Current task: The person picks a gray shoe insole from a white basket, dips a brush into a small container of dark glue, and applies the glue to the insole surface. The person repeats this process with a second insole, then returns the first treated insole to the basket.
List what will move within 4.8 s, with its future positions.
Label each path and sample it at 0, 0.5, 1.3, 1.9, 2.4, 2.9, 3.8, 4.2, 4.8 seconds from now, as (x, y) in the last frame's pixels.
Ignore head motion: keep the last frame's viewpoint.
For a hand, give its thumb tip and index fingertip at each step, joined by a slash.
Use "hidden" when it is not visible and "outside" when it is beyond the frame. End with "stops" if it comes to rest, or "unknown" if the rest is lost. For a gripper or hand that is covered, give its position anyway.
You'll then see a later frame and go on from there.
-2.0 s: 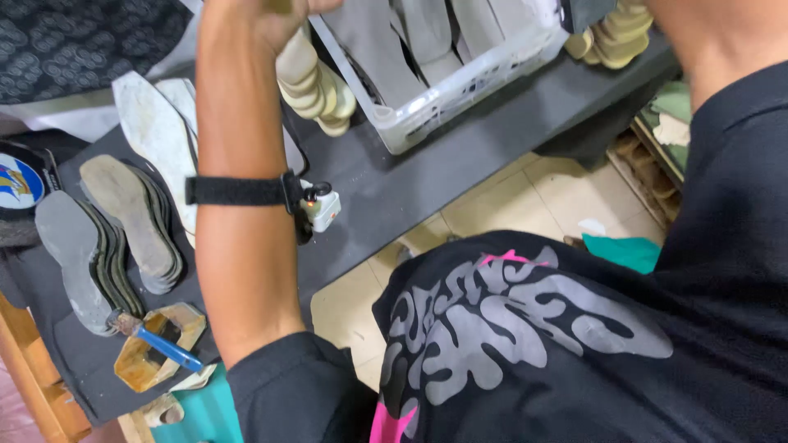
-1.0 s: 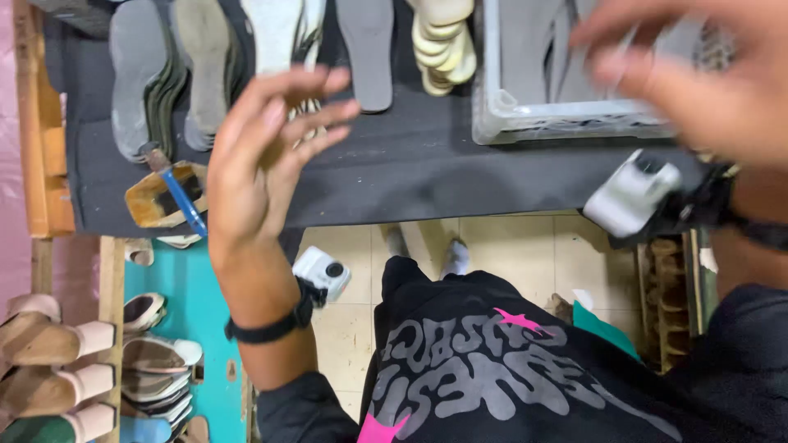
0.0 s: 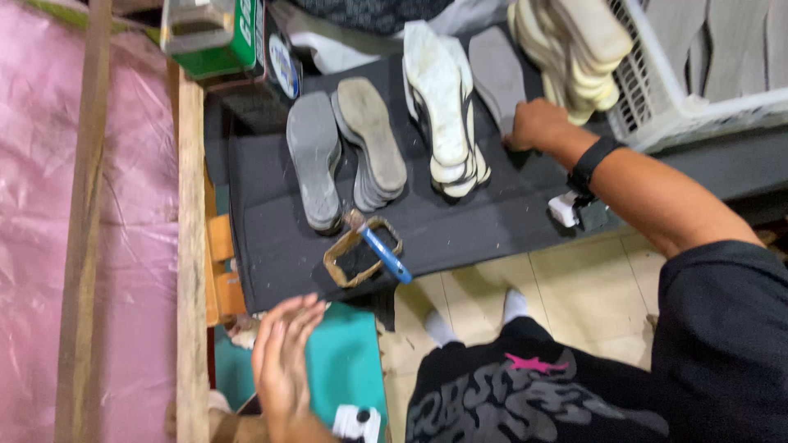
gray shoe insole: (500, 81) (508, 81) (300, 257) (290, 292) (286, 288) (288, 284) (293, 281) (298, 281) (307, 269)
blue-handled glue brush: (378, 246) (378, 246) (378, 246) (360, 229) (393, 210) (378, 232) (381, 242) (384, 237) (387, 219)
left hand: (280, 323)/(298, 301) (301, 268)/(324, 253) (271, 246)/(298, 211) (250, 287)/(307, 256) (255, 280)/(309, 255) (265, 274)/(312, 252) (271, 274)/(318, 251) (250, 274)/(315, 242) (258, 257)/(323, 227)
right hand: (505, 143)/(527, 120) (524, 123)/(551, 117) (392, 305)/(393, 267) (389, 260)/(355, 248) (400, 222)/(395, 210) (376, 242)/(375, 235) (371, 251)/(369, 243) (375, 249)/(372, 238) (391, 231)/(389, 223)

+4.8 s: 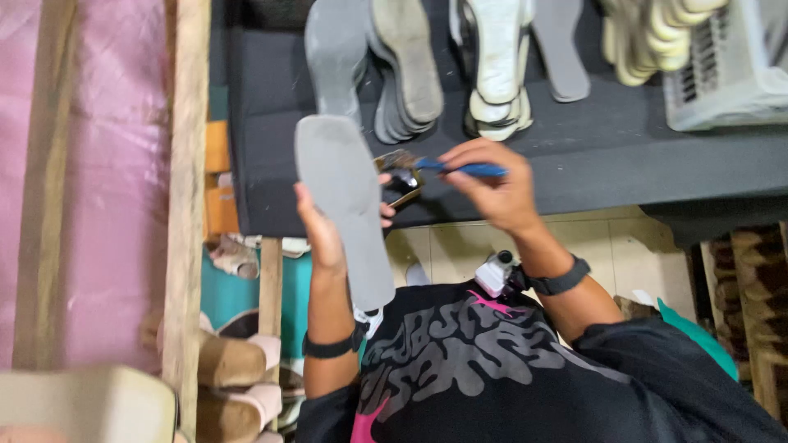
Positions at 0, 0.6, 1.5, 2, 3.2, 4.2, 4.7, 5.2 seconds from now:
gray shoe insole: (348, 207) (396, 207) (399, 208) (383, 217) (388, 227) (381, 220) (397, 215) (406, 211)
blue-handled glue brush: (446, 165) (452, 155) (457, 151) (447, 181) (438, 243) (434, 273) (443, 257) (477, 266)
left hand: (292, 185)/(364, 163) (351, 181)/(414, 169) (329, 203)/(388, 159) (301, 219)/(389, 179) (307, 222)/(393, 180) (299, 209)/(405, 173) (346, 186)/(417, 172) (355, 191)/(422, 168)
right hand: (453, 179)/(454, 169) (455, 168)/(462, 151) (450, 159)/(461, 146) (435, 203)/(441, 190) (433, 255)/(431, 245) (434, 284)/(432, 277) (451, 269)/(445, 262) (469, 277)/(470, 268)

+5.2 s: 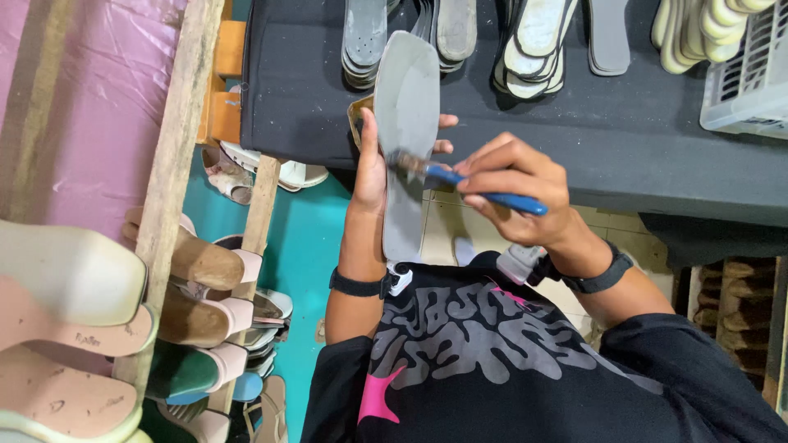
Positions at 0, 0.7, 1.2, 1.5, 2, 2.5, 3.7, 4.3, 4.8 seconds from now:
gray shoe insole: (406, 143) (515, 120) (592, 132) (610, 137) (625, 144) (612, 139) (636, 117) (625, 125) (568, 118)
blue-handled glue brush: (465, 183) (587, 213) (677, 240) (671, 301) (670, 313) (754, 264) (701, 288) (721, 274) (690, 223)
left hand: (356, 110)/(430, 101) (473, 77)/(551, 74) (567, 91)/(631, 94) (589, 101)/(652, 97) (605, 107)/(667, 97) (580, 101)/(652, 88) (613, 72)/(681, 67) (601, 68)/(678, 69) (538, 50)/(626, 60)
right hand: (456, 206)/(459, 193) (582, 226)/(594, 218) (663, 254)/(683, 247) (665, 319)/(676, 313) (673, 335)/(677, 330) (729, 282)/(748, 277) (698, 304)/(709, 296) (711, 272)/(728, 266) (668, 238)/(679, 222)

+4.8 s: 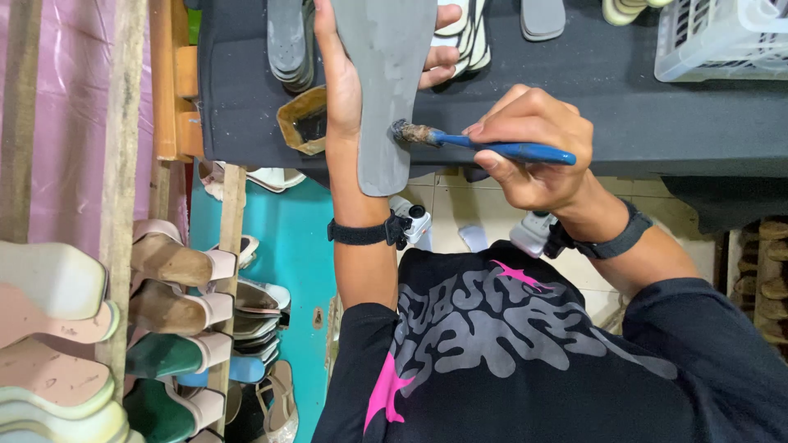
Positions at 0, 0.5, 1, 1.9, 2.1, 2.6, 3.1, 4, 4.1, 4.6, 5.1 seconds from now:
gray shoe insole: (387, 64) (338, 54) (297, 43) (278, 62) (271, 62) (280, 70) (278, 75) (275, 79) (269, 73) (300, 84) (302, 78)
blue-handled glue brush: (483, 143) (403, 126) (329, 113) (317, 167) (321, 157) (296, 158) (274, 184) (298, 142) (292, 170) (324, 46) (344, 91)
left hand: (315, 3)/outside outside outside (211, 11)/outside (204, 18)/outside (218, 27)/(309, 15) (213, 29)/(302, 18) (211, 32)/(300, 19) (202, 32)/(300, 20) (240, 43)/(336, 48) (239, 39)/(338, 52)
right hand: (466, 160)/(472, 143) (393, 137)/(398, 121) (325, 115)/(329, 100) (312, 177)/(311, 164) (320, 158)/(320, 149) (293, 163)/(295, 154) (277, 182)/(276, 172) (296, 157)/(298, 147) (294, 169)/(295, 159) (320, 65)/(321, 52) (335, 103)/(341, 91)

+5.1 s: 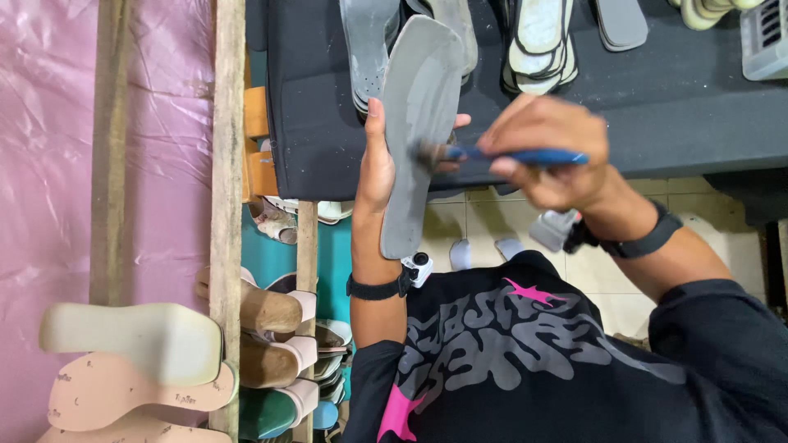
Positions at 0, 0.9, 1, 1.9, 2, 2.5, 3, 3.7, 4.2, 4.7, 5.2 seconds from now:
gray shoe insole: (416, 133) (426, 136) (420, 137) (420, 140) (426, 146) (427, 140) (428, 145) (437, 173) (421, 177) (413, 180) (414, 167)
blue-handled glue brush: (497, 155) (512, 111) (486, 155) (481, 159) (501, 130) (502, 136) (505, 144) (543, 137) (526, 177) (505, 153) (541, 127)
left hand: (361, 101)/(446, 102) (377, 99)/(445, 97) (375, 97)/(441, 97) (374, 105)/(442, 107) (380, 105)/(451, 112) (376, 105)/(444, 103) (380, 110)/(448, 107) (392, 139)/(457, 131) (372, 143)/(438, 133) (366, 148)/(430, 144) (363, 138)/(429, 130)
right hand: (488, 168)/(492, 155) (497, 130)/(508, 121) (483, 162)/(490, 156) (472, 187)/(478, 176) (485, 152)/(496, 138) (490, 163)/(496, 155) (494, 168)/(496, 161) (530, 160)/(539, 146) (530, 201)/(521, 195) (499, 170)/(504, 167) (528, 152)/(534, 142)

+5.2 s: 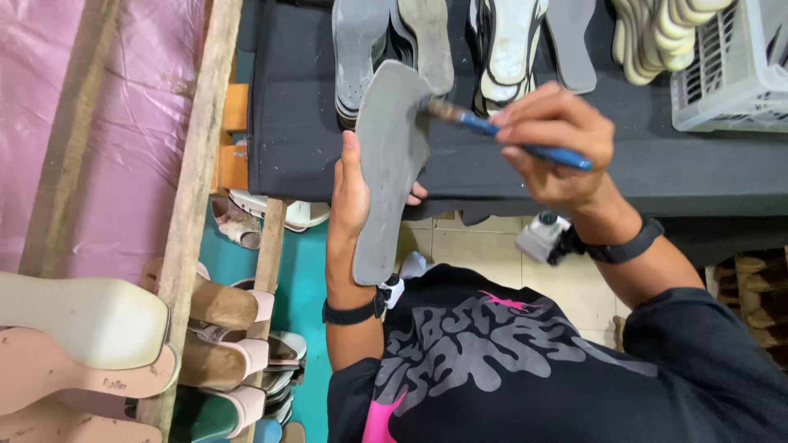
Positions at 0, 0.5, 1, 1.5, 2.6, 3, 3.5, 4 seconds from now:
gray shoe insole: (388, 169) (402, 149) (415, 147) (420, 147) (355, 139) (314, 184) (329, 166) (435, 146)
blue-handled glue brush: (502, 133) (497, 184) (505, 185) (497, 177) (441, 191) (423, 135) (402, 145) hidden
left hand: (341, 133)/(405, 137) (358, 113)/(420, 123) (374, 104)/(430, 114) (379, 107)/(433, 117) (307, 112)/(373, 121) (259, 158)/(311, 141) (274, 142)/(330, 133) (396, 100)/(451, 121)
right hand: (491, 156)/(496, 146) (492, 203)/(497, 195) (495, 205)/(502, 195) (488, 196)/(492, 186) (434, 212)/(435, 203) (421, 144)/(419, 126) (420, 181)/(395, 161) (513, 152)/(507, 116)

